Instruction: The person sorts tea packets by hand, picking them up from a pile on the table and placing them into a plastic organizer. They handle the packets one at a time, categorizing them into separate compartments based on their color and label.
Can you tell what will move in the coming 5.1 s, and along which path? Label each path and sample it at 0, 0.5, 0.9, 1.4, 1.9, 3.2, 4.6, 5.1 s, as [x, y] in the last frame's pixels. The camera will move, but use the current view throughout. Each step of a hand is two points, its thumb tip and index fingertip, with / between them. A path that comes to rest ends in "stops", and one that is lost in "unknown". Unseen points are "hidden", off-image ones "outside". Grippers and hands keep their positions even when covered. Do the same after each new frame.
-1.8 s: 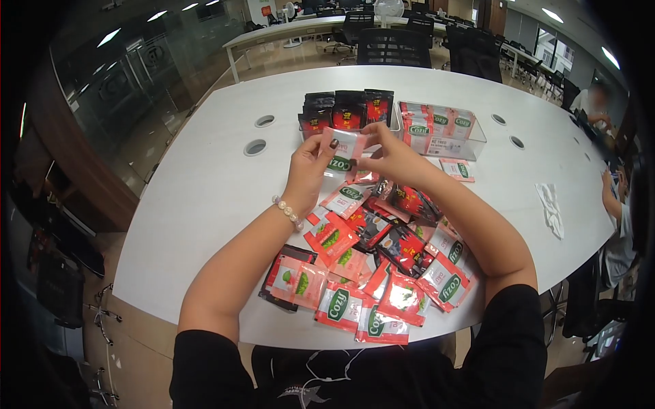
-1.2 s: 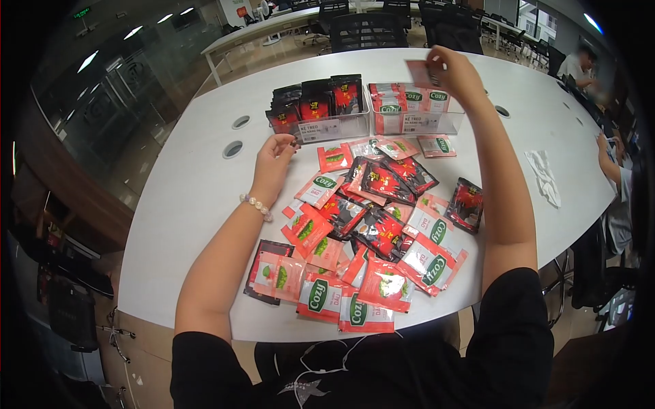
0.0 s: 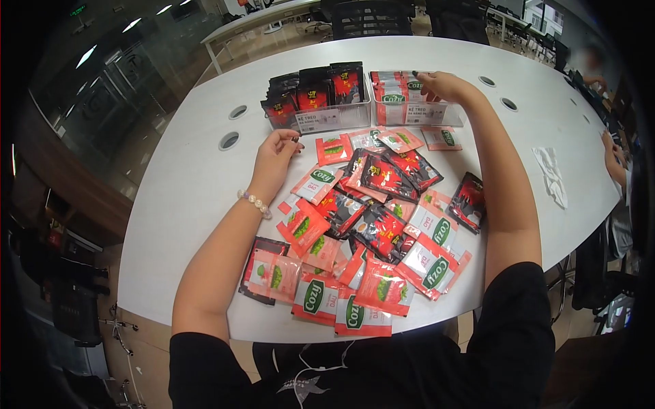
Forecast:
pink Cozy tea packet: [441, 138] [441, 138] [439, 139] [445, 137] [425, 139] stops
right hand: [415, 76]/[424, 94] [425, 88]/[432, 94] [434, 147]/[448, 135] [459, 147]/[464, 141] [447, 117]/[457, 118] [441, 93]/[431, 91] [420, 87]/[422, 75] [412, 97]/[414, 99]

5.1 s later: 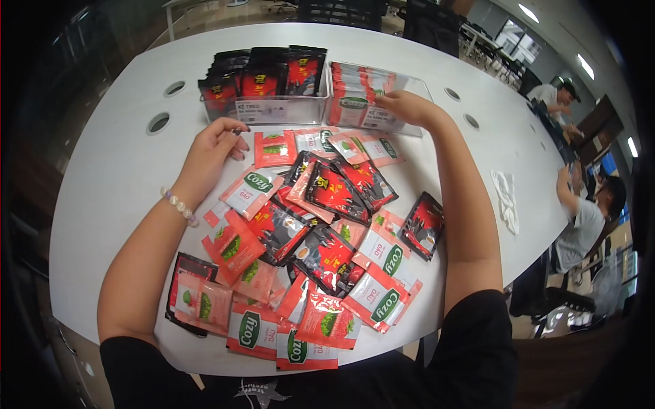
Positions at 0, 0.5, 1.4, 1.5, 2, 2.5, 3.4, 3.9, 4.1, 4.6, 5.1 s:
pink Cozy tea packet: [383, 149] [383, 149] [421, 86] [430, 83] [405, 91] [386, 96] hidden hidden hidden hidden hidden
pink Cozy tea packet: [348, 148] [348, 148] [348, 148] [348, 148] [348, 148] [348, 148] [383, 95] [386, 100] [388, 102] hidden hidden
pink Cozy tea packet: [314, 141] [314, 141] [314, 141] [314, 141] [314, 141] [314, 141] [314, 141] [314, 141] [314, 139] [326, 111] [383, 96]
right hand: [377, 100]/[377, 102] [397, 99]/[393, 95] [433, 90]/[425, 68] [436, 91]/[433, 68] [415, 89]/[406, 79] [387, 77]/[386, 60] [398, 94]/[388, 87] [382, 83]/[373, 74] [321, 143]/[325, 125] [344, 118]/[347, 106] [391, 99]/[388, 92]

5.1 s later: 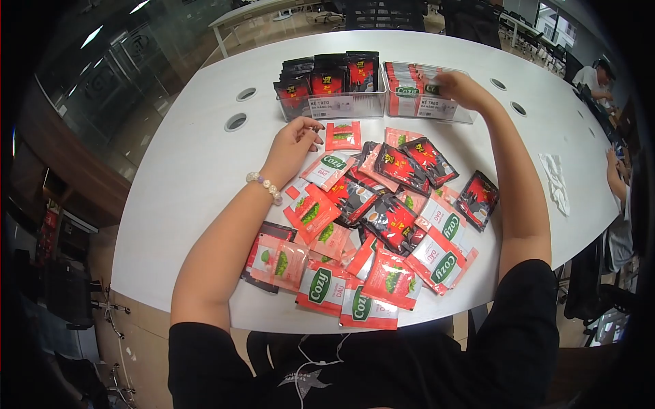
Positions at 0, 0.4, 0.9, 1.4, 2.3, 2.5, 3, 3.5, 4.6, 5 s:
pink Cozy tea packet: [401, 138] [401, 138] [408, 95] [449, 66] [439, 87] [437, 92] hidden hidden hidden hidden
black and red sachet: [402, 169] [402, 169] [402, 169] [402, 169] [402, 169] [402, 170] [391, 65] [351, 59] [361, 73] [361, 73]
pink Cozy tea packet: [343, 135] [343, 135] [343, 135] [343, 135] [343, 135] [343, 135] [343, 135] [343, 135] [377, 90] [392, 72]
right hand: [438, 90]/[435, 84] [404, 124]/[409, 112] [417, 91]/[412, 89] [463, 70]/[449, 67] [411, 125]/[405, 115] [400, 169]/[398, 148] [414, 61]/[414, 45] [366, 54]/[370, 50] [347, 133]/[331, 122] [410, 59]/[404, 55]

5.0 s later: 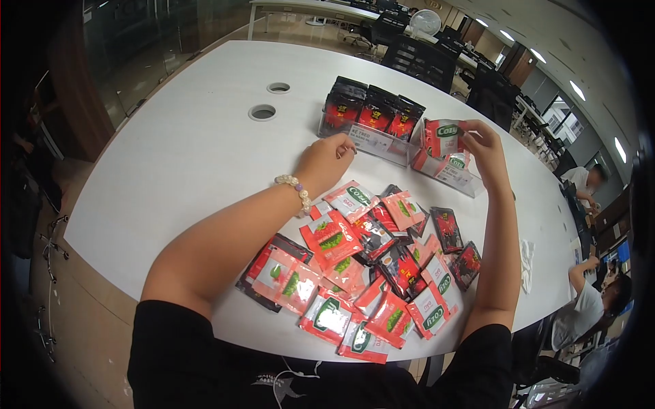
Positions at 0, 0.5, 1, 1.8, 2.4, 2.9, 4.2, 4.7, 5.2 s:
pink Cozy tea packet: [442, 137] [453, 136] [455, 156] [465, 164] hidden hidden hidden hidden hidden
pink Cozy tea packet: [403, 210] [403, 210] [403, 210] [407, 180] [473, 161] hidden hidden hidden hidden
pink Cozy tea packet: [352, 200] [352, 200] [352, 200] [352, 200] [352, 200] [352, 200] [471, 163] [464, 164] [465, 166]
right hand: [463, 134]/[459, 128] [470, 146]/[468, 144] [451, 162]/[448, 157] [419, 184]/[413, 174] [483, 155]/[478, 147] [458, 152]/[453, 142] [479, 158]/[476, 153] [469, 163]/[466, 156] [436, 168]/[440, 157]

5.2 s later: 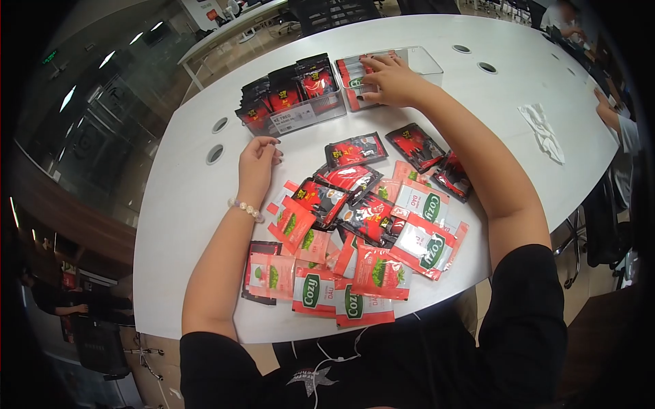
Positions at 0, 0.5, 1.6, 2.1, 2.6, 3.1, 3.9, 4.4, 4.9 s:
black and red sachet: [356, 151] [357, 150] [313, 78] [312, 80] [311, 78] [311, 78] [311, 78] [311, 78] hidden
black and red sachet: [350, 179] [350, 179] [350, 179] [350, 179] [350, 179] [350, 179] [331, 165] [318, 63] [309, 79]
right hand: [365, 97]/[367, 83] [356, 138]/[349, 117] [311, 67]/[309, 64] [311, 76]/[306, 64] [296, 124]/[320, 108] [298, 114]/[313, 99] [361, 181]/[334, 164] [325, 59]/[322, 54] [308, 78]/[298, 63]

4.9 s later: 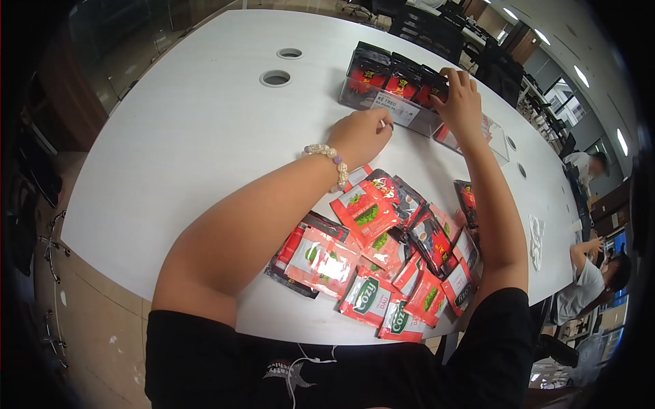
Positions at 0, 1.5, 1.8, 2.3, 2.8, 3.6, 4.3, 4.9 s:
black and red sachet: [396, 196] [428, 89] [429, 91] [429, 91] [430, 90] [442, 102] hidden hidden
black and red sachet: hidden [405, 203] [405, 203] [405, 203] [405, 203] [403, 190] [432, 96] [441, 95]
right hand: [439, 92]/[446, 76] [435, 100]/[440, 92] [430, 103]/[429, 78] [433, 103]/[433, 82] [435, 99]/[437, 74] [406, 213]/[404, 184] [444, 103]/[438, 94] [432, 125]/[428, 99]

